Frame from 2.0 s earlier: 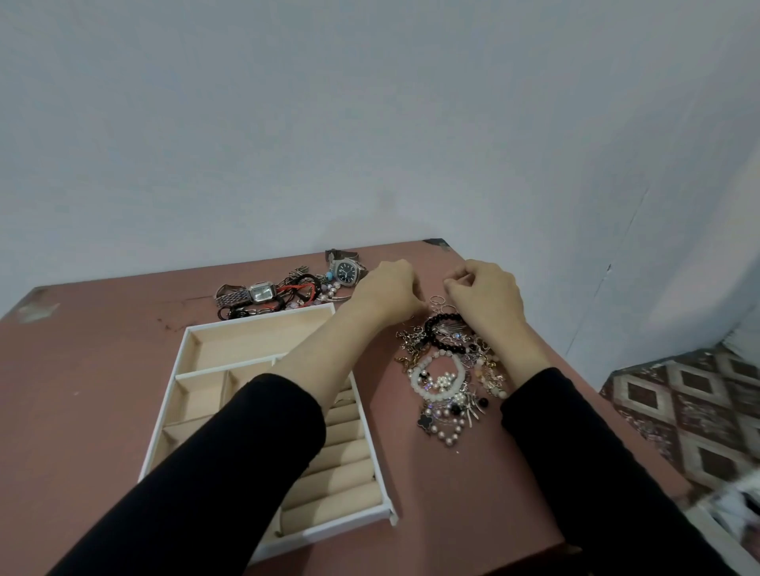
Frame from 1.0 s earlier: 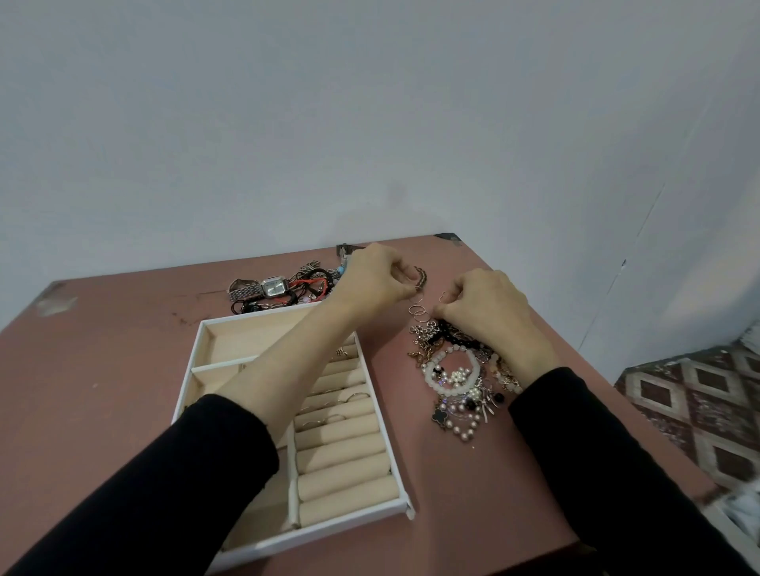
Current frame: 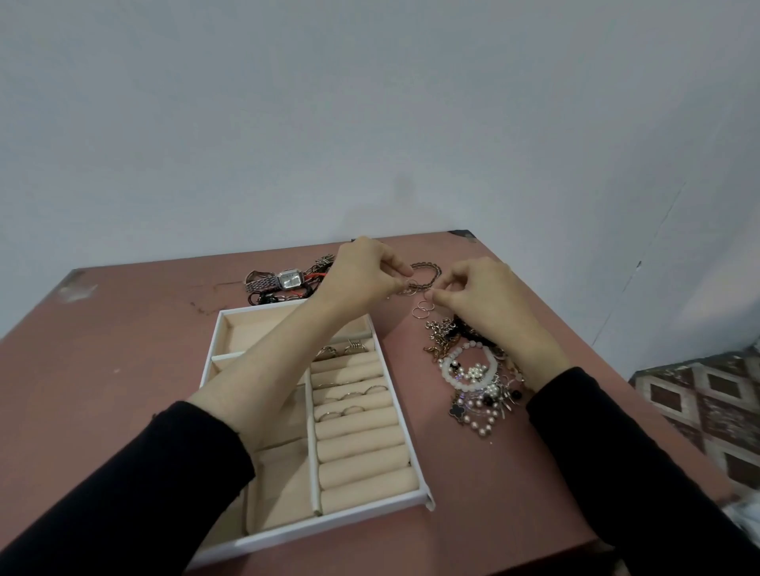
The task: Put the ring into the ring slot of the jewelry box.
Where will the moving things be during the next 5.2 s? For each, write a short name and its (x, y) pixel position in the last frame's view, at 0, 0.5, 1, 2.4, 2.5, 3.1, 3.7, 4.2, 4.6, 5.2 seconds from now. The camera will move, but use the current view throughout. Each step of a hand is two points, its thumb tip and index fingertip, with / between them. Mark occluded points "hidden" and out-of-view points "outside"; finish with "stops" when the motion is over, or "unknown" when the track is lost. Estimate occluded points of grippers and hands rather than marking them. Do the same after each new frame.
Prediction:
thin metal ring: hidden (352, 321) (353, 322) (338, 324) (338, 325) (335, 329) (335, 436) (338, 432) (332, 435) (332, 435)
thin metal ring: hidden (397, 308) (414, 307) (372, 405) stops
left hand: (404, 282)/(412, 276) (346, 319)/(354, 309) (345, 319)/(353, 309) (335, 320)/(339, 311) (334, 319)/(338, 310) (331, 325)/(336, 310) (338, 437)/(352, 428) (338, 427)/(358, 426) (344, 382)/(361, 368) (416, 313)/(405, 303)
right hand: (423, 291)/(430, 297) (390, 307)/(396, 311) (412, 297)/(409, 295) (361, 410)/(372, 411) (364, 408)/(370, 410) (362, 358)/(373, 368) (357, 322)/(369, 341) (361, 318)/(371, 334) (389, 272)/(389, 297) (437, 247)/(428, 265)

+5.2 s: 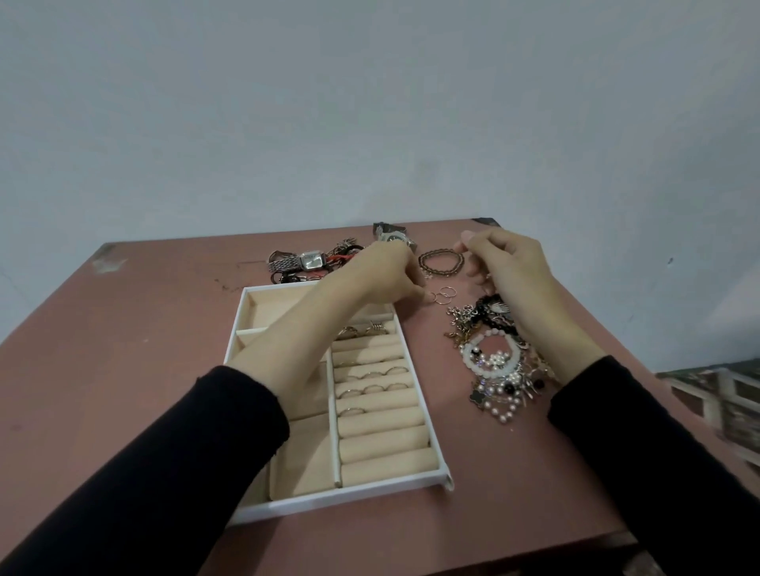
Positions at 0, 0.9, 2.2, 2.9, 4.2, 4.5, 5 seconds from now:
thin metal ring: hidden (421, 286) (407, 282) (414, 281) (381, 392) (381, 404) (385, 405)
thin metal ring: hidden (443, 296) (452, 292) (448, 296) (397, 321) stops
left hand: (438, 298)/(426, 288) (429, 288)/(419, 278) (417, 286)/(406, 279) (423, 286)/(412, 278) (397, 384)/(393, 375) (395, 400)/(391, 393) (393, 399)/(400, 396)
right hand: (463, 231)/(453, 249) (430, 290)/(449, 289) (445, 291)/(450, 292) (435, 289)/(455, 289) (390, 320)/(395, 329) stops

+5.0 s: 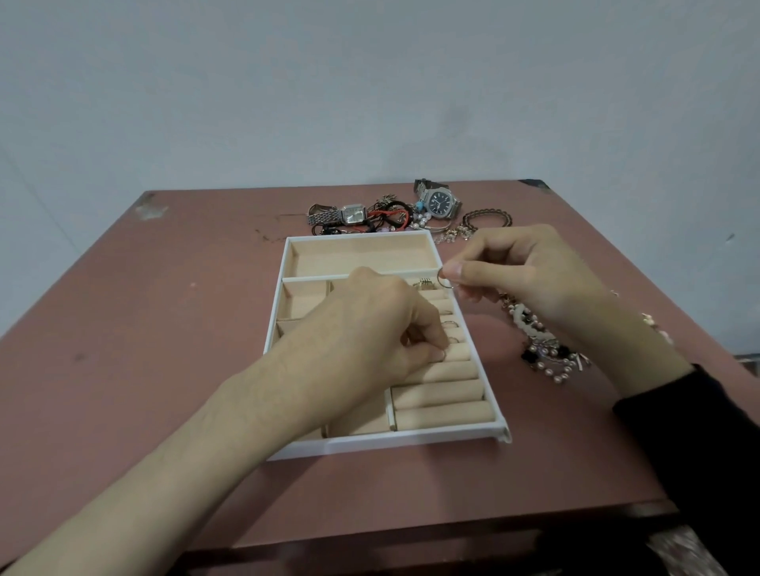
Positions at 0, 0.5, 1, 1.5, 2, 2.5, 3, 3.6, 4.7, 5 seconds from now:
thin metal ring: (446, 277) (456, 290) (450, 352) stops
left hand: (446, 352)/(453, 349) (431, 344)/(452, 353) (356, 241)/(391, 233) (349, 246)/(386, 244) (347, 248)/(385, 245) (346, 248)/(385, 244) (439, 246)/(450, 235) (511, 264)/(504, 255) (510, 266)/(509, 254) (513, 265)/(511, 253)
right hand: (441, 272)/(448, 285) (454, 281)/(458, 291) (436, 355)/(446, 355) (448, 360)/(452, 356) (449, 364)/(463, 361) (446, 359)/(453, 354) (507, 192)/(508, 192) (529, 217)/(530, 213) (520, 243)/(533, 230) (524, 243)/(532, 241)

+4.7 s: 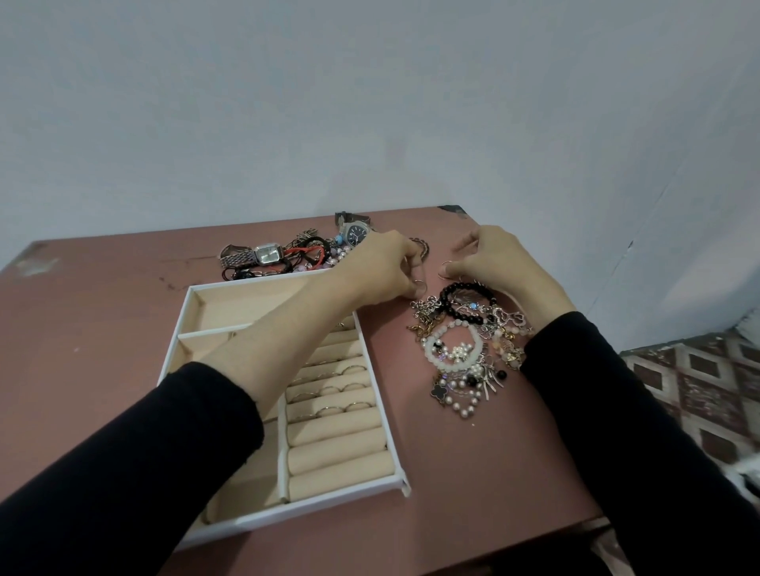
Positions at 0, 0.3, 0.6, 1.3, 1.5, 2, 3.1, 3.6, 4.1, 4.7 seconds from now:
thin metal ring: (418, 289) (419, 288) (414, 282) (313, 424) (315, 431) (306, 436) stops
thin metal ring: (446, 272) (445, 271) (442, 259) (333, 363) (333, 374) (332, 381) (334, 426) (337, 419) (338, 421) (339, 428)
left hand: (425, 296)/(421, 286) (427, 295)/(423, 284) (424, 281)/(417, 276) (331, 412)/(327, 413) (330, 427)/(328, 425) (314, 429)/(328, 425) (256, 331)/(278, 319) (258, 331)/(281, 323) stops
right hand: (434, 272)/(446, 258) (439, 271)/(446, 269) (436, 249)/(438, 252) (319, 361)/(337, 367) (323, 371)/(335, 377) (321, 375)/(332, 380) (317, 430)/(331, 430) (323, 422)/(329, 428) (327, 413)/(345, 419) (330, 423)/(323, 425)

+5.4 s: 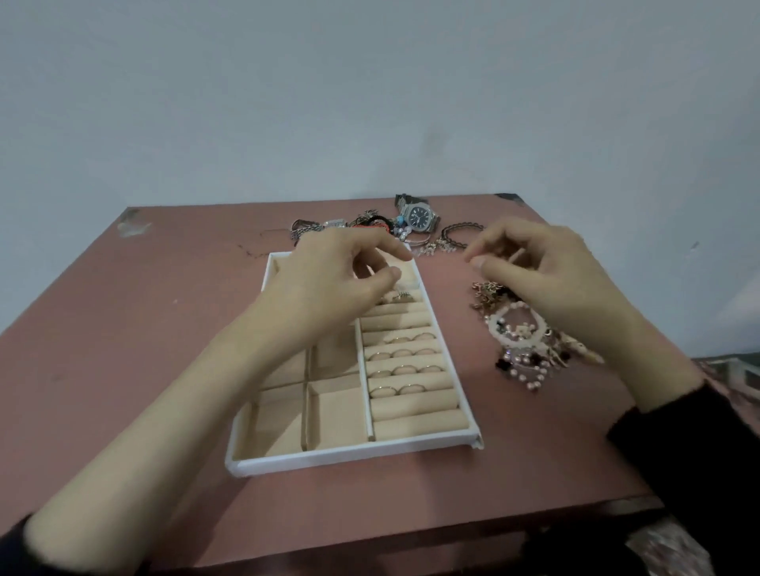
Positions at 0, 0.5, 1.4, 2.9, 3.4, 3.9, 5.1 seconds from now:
thin metal ring: hidden hidden (528, 261) (461, 271) (452, 268) (429, 369) (438, 387)
thin metal ring: hidden hidden (497, 261) (442, 244) (436, 267) (408, 339) (419, 375)
left hand: (401, 268)/(419, 261) (507, 245)/(509, 236) (511, 264)/(494, 254) (449, 249)/(442, 239) (447, 265)/(440, 263) (410, 339)/(408, 340) (428, 372)/(425, 370)
right hand: (465, 262)/(463, 264) (536, 225)/(528, 226) (525, 259)/(536, 260) (450, 273)/(460, 271) (448, 270)/(456, 266) (444, 366)/(447, 371) (428, 277)/(416, 277)

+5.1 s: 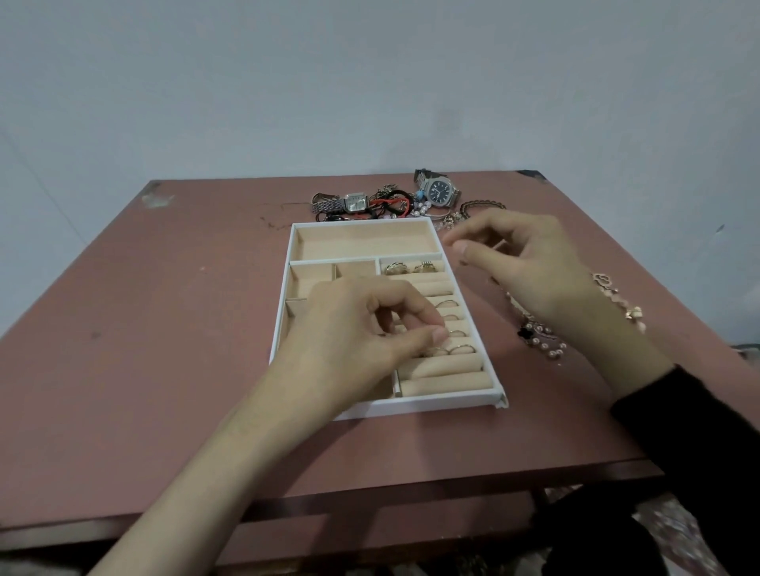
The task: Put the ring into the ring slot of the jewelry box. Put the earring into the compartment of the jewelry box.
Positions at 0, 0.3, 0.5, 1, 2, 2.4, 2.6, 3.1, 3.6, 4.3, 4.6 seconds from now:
thin metal ring: (442, 341) (445, 368) (444, 368) (443, 371) (429, 376) stops
silver wing-shaped earring: hidden hidden hidden hidden hidden hidden (585, 241) (585, 241) (566, 239) (563, 209) (569, 208)
black beaded bracelet: (552, 259) (552, 259) (552, 259) (552, 259) (552, 259) (570, 263) (560, 263) (517, 264) (509, 264) stops
left hand: (454, 335)/(451, 332) (457, 369)/(454, 367) (455, 370)/(462, 359) (446, 369)/(461, 369) (534, 260)/(553, 260) (578, 270)/(570, 264) (565, 264)/(559, 264) (505, 251)/(500, 252) (517, 241)/(520, 240) (508, 244)/(520, 251) (522, 236)/(535, 228)
right hand: (451, 247)/(441, 245) (449, 251)/(439, 248) (451, 249)/(439, 245) (459, 244)/(447, 236) (597, 240)/(575, 239) (633, 234)/(599, 226) (614, 244)/(586, 239) (583, 254)/(581, 257) (549, 246)/(570, 248) (547, 213)/(553, 203) (553, 207)/(561, 199)

